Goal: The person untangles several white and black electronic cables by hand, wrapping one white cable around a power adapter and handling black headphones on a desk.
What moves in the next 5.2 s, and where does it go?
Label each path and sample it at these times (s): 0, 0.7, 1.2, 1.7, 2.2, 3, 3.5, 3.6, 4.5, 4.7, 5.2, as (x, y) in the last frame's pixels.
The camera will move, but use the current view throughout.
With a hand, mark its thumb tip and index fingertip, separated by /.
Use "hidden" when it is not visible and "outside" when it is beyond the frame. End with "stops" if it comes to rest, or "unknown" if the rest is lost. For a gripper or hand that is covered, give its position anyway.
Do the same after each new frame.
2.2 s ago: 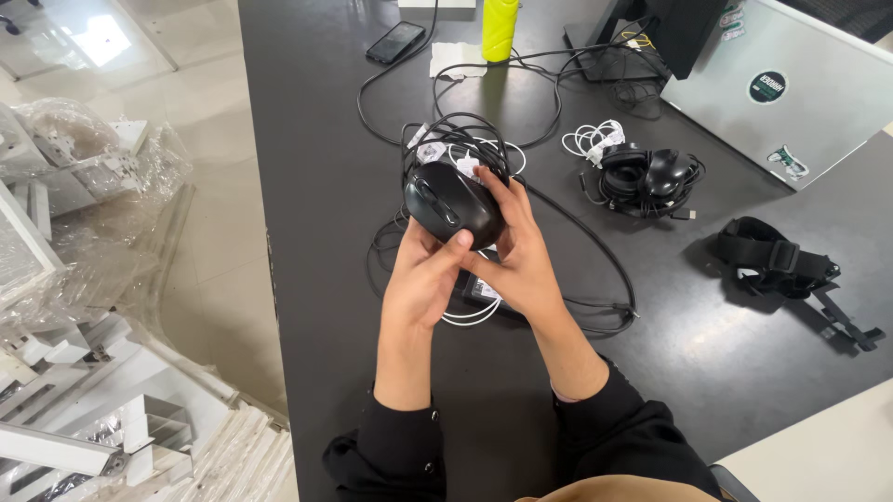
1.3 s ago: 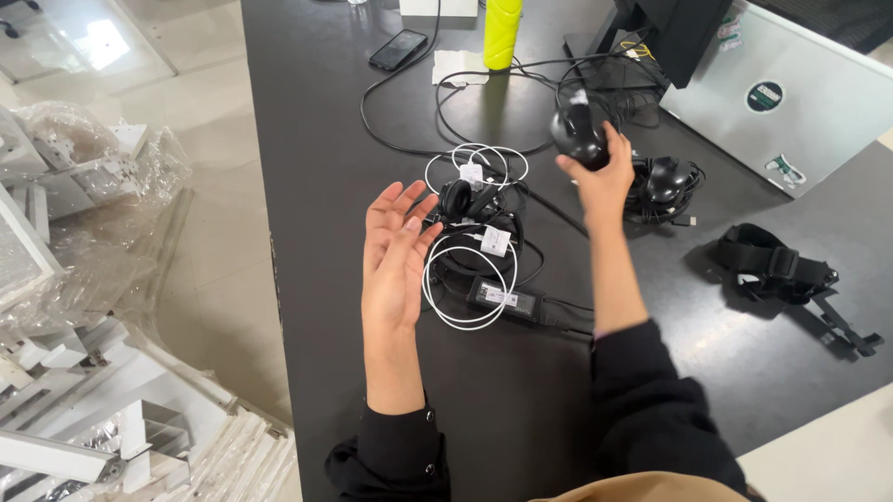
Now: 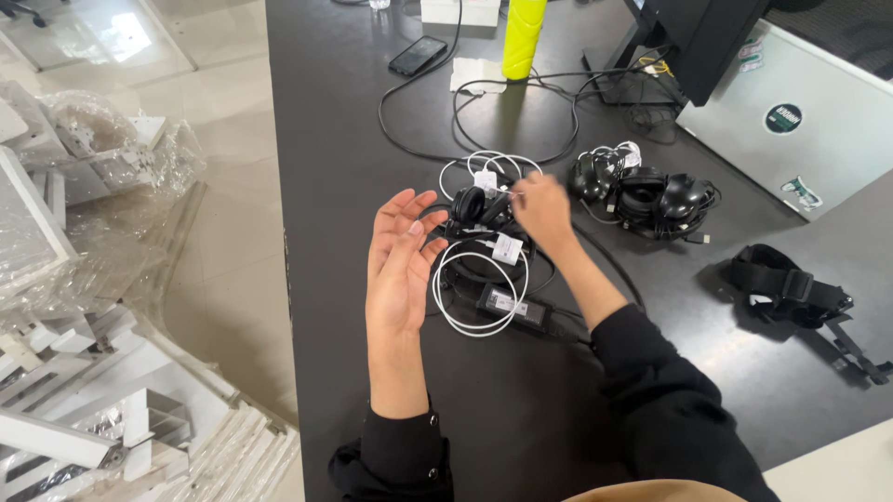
white charger with cable: (486, 179) (486, 179) (486, 179) (482, 183) (465, 222) (425, 254) (395, 229) (388, 231) (403, 235) (410, 239) (415, 245)
second white charger with cable: (497, 259) (502, 257) (477, 300) (495, 276) (481, 317) (453, 338) stops
black headphones: (479, 209) (479, 209) (479, 209) (458, 225) (443, 266) (410, 286) stops
black laptop power brick: (515, 310) (515, 310) (515, 310) (502, 326) (493, 368) (484, 393) stops
left hand: (418, 224)/(412, 193) (408, 219)/(404, 194) (446, 226)/(418, 198) (482, 247)/(457, 224) (435, 242)/(416, 233) (436, 278)/(417, 238) (403, 233)/(380, 206) (401, 234)/(376, 207) (416, 240)/(408, 224) (419, 242)/(409, 247) (428, 275)/(407, 228)
right hand: (513, 195)/(517, 196) (458, 263)/(450, 252) (450, 263)/(449, 243) (465, 211)/(471, 179) (448, 280)/(454, 259) (483, 243)/(466, 229) (497, 239)/(486, 213) (497, 241)/(485, 213) (480, 253)/(468, 229) stops

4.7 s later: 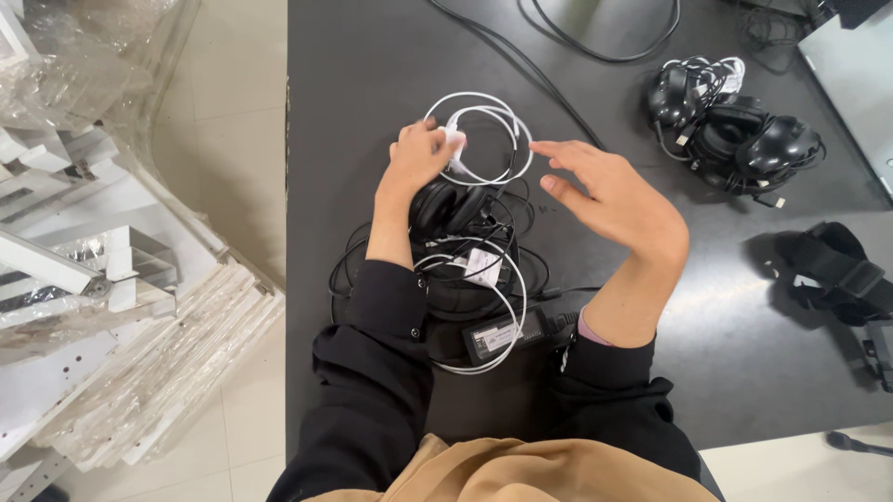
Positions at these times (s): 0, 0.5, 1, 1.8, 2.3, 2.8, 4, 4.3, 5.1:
white charger with cable: (460, 142) (465, 154) (449, 139) (481, 232) (475, 234) (492, 218) (564, 135) (569, 138) (500, 121)
left hand: (460, 143)/(446, 146) (462, 185)/(450, 122) (451, 118)/(436, 114) (482, 187)/(491, 179) (468, 194)/(482, 176) (479, 153)/(499, 159) (452, 114)/(433, 130) (494, 124)/(451, 149) (265, 100)/(295, 115)
right hand: (543, 181)/(535, 151) (541, 180)/(530, 147) (543, 183)/(534, 145) (540, 189)/(533, 168) (532, 190)/(523, 142) (562, 172)/(523, 142) (684, 121)/(682, 109) (601, 162)/(597, 163) (645, 183)/(635, 179)

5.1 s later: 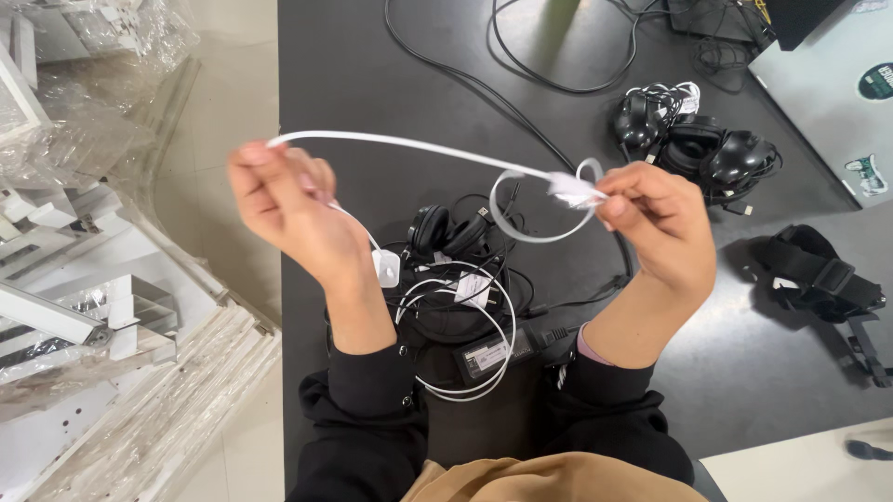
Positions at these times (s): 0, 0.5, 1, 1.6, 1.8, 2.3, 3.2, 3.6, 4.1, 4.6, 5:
white charger with cable: (453, 153) (488, 182) (458, 132) (519, 197) (514, 198) (421, 182) (478, 199) (464, 164) (417, 138) (469, 121) (498, 140)
left hand: (263, 149)/(289, 160) (517, 197)/(501, 123) (381, 143)/(389, 147) (539, 222)/(532, 176) (495, 191)/(496, 185) (322, 134)/(335, 148) (478, 236)/(460, 187) (513, 201)/(510, 150) (408, 132)/(439, 128) (389, 124)/(411, 117) (383, 134)/(425, 126)
right hand: (603, 198)/(597, 196) (541, 210)/(541, 200) (598, 182)/(588, 184) (546, 212)/(540, 195) (553, 210)/(546, 197) (625, 176)/(614, 165) (579, 188)/(580, 183) (527, 209)/(514, 204) (561, 181)/(544, 172) (630, 155)/(608, 156) (610, 165)/(598, 163)

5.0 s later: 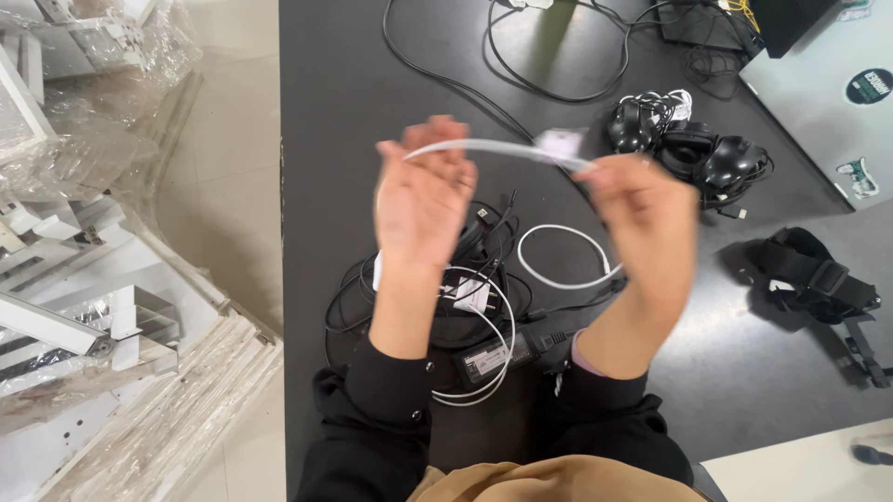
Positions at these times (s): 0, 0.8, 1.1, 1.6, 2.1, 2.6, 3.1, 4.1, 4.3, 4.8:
white charger with cable: (495, 148) (508, 170) (476, 162) (501, 189) (541, 194) (536, 194) (466, 170) (417, 168) (459, 201) (493, 236)
left hand: (383, 143)/(424, 135) (425, 133)/(476, 132) (388, 139)/(416, 132) (483, 250)/(474, 290) (505, 204)/(500, 197) (513, 226)/(510, 146) (505, 201)/(452, 139) (450, 205)/(384, 98) (501, 253)/(479, 174) (519, 265)/(521, 219)
right hand: (604, 172)/(592, 170) (546, 182)/(532, 178) (669, 175)/(647, 171) (569, 199)/(545, 133) (545, 197)/(564, 160) (515, 200)/(597, 151) (501, 219)/(529, 164) (603, 219)/(606, 219) (640, 206)/(631, 207) (639, 183)/(637, 189)

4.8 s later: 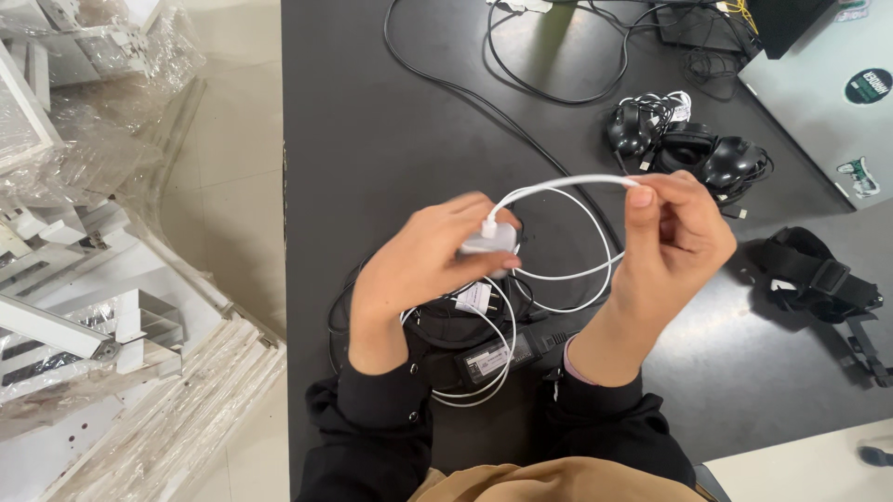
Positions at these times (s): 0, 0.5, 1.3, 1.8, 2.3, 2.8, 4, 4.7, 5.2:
white charger with cable: (490, 237) (464, 251) (301, 195) (432, 235) (493, 212) (443, 206) (524, 167) (534, 184) (504, 135)
left hand: (516, 265)/(518, 220) (450, 177)/(487, 193) (236, 164)/(237, 118) (446, 185)/(462, 191) (494, 230)/(500, 226) (443, 161)/(467, 168) (458, 163)/(460, 142) (482, 205)/(496, 171) (498, 175)/(514, 181)
right hand: (634, 183)/(632, 189) (602, 184)/(600, 174) (540, 198)/(533, 173) (510, 228)/(501, 217) (504, 227)/(512, 212) (550, 188)/(546, 183) (520, 194)/(540, 149) (539, 217)/(547, 164) (580, 168)/(567, 135)

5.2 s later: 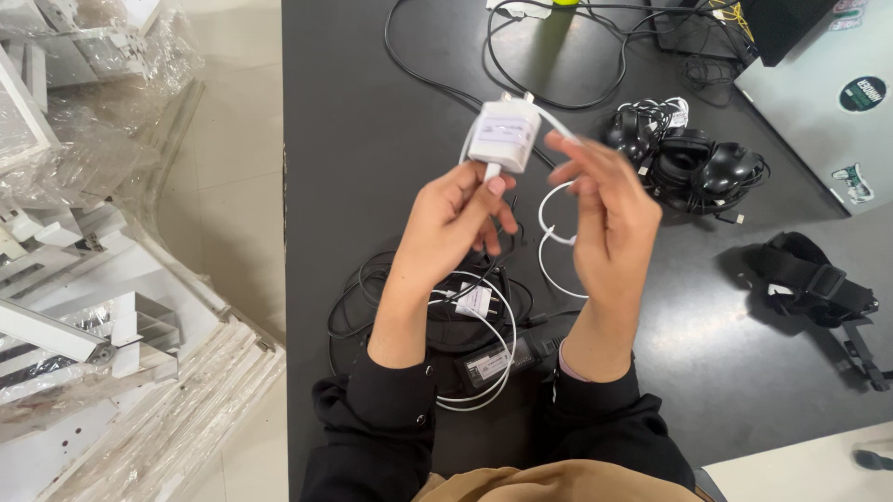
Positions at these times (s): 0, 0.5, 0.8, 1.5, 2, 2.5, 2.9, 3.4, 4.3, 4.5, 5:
white charger with cable: (505, 138) (529, 141) (476, 129) (495, 219) (510, 237) (469, 242) (471, 245) (415, 222) (483, 218) (451, 221) (427, 224)
left hand: (499, 177)/(514, 184) (518, 188)/(531, 186) (485, 166)/(509, 153) (488, 183)/(499, 183) (504, 198)/(503, 238) (413, 167)/(431, 193) (418, 181)/(445, 202) (279, 177)/(309, 164) (488, 197)/(509, 177) (439, 181)/(465, 158) (333, 167)/(373, 157)
right hand: (580, 171)/(567, 139) (539, 182)/(543, 162) (510, 208)/(508, 157) (549, 190)/(526, 163) (531, 203)/(530, 189) (526, 204)/(532, 185) (521, 192)/(516, 148) (502, 228)/(485, 195) (557, 228)/(557, 222) (624, 182)/(625, 192) (624, 176)/(633, 166)

